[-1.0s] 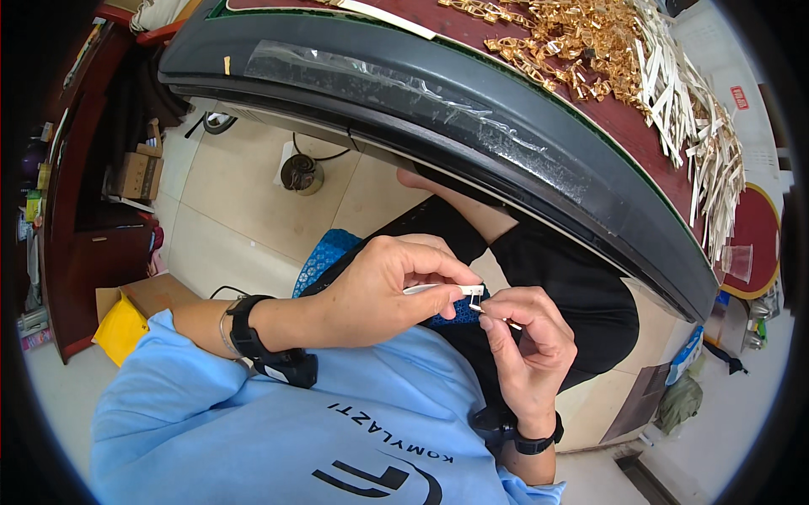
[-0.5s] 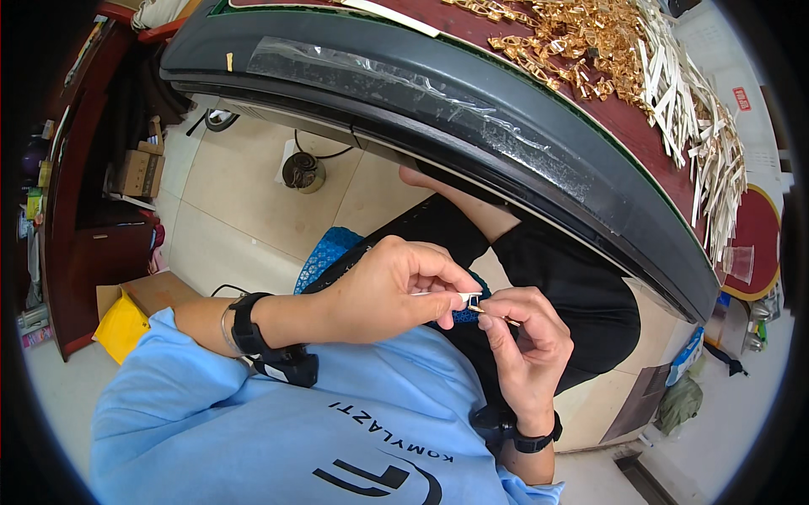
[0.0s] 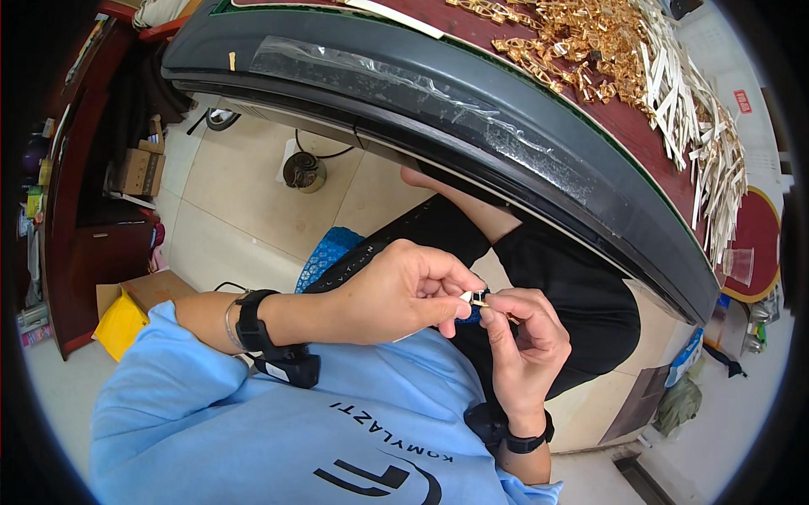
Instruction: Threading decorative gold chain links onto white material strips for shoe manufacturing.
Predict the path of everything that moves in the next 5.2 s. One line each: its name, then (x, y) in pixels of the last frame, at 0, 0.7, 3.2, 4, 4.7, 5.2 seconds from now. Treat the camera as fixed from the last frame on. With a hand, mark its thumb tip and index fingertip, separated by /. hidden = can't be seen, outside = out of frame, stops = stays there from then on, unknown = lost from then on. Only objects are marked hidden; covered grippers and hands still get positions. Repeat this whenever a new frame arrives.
white material strip: (432, 321) (439, 312) (464, 316) hidden hidden hidden
gold chain link ornament: (496, 309) (507, 307) (520, 317) (538, 302) (551, 320) (560, 327)
left hand: (466, 311)/(480, 295) (473, 298)/(486, 290) (451, 310)/(476, 313) (505, 315)/(522, 302) (540, 310)/(554, 303) (569, 314)/(566, 314)
right hand: (483, 313)/(490, 303) (496, 308)/(501, 298) (508, 324)/(512, 314) (544, 310)/(538, 286) (546, 323)/(557, 314) (552, 326)/(566, 322)

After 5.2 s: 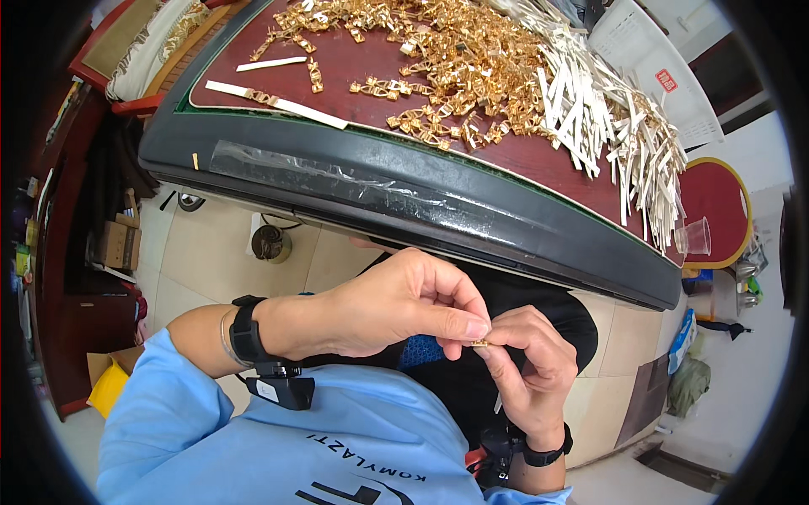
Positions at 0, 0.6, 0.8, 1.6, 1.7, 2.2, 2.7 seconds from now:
white material strip: hidden (540, 349) (591, 281) (602, 280) (573, 320) (515, 360) (508, 373)
gold chain link ornament: (480, 343) (539, 288) (585, 215) (581, 202) (546, 240) (502, 298) (484, 315)
white material strip: hidden hidden hidden (572, 180) (535, 218) (456, 273) (450, 296)
left hand: (480, 331)/(482, 331) (460, 155)/(467, 140) (455, 151)/(463, 137) (480, 224)/(494, 207) (493, 254)/(503, 239) (450, 273)/(457, 278) (442, 301)/(455, 296)
right hand: (478, 345)/(487, 338) (536, 297)/(540, 293) (583, 221)/(581, 222) (581, 213)/(584, 206) (547, 254)/(551, 241) (498, 307)/(501, 297) (485, 326)/(483, 317)

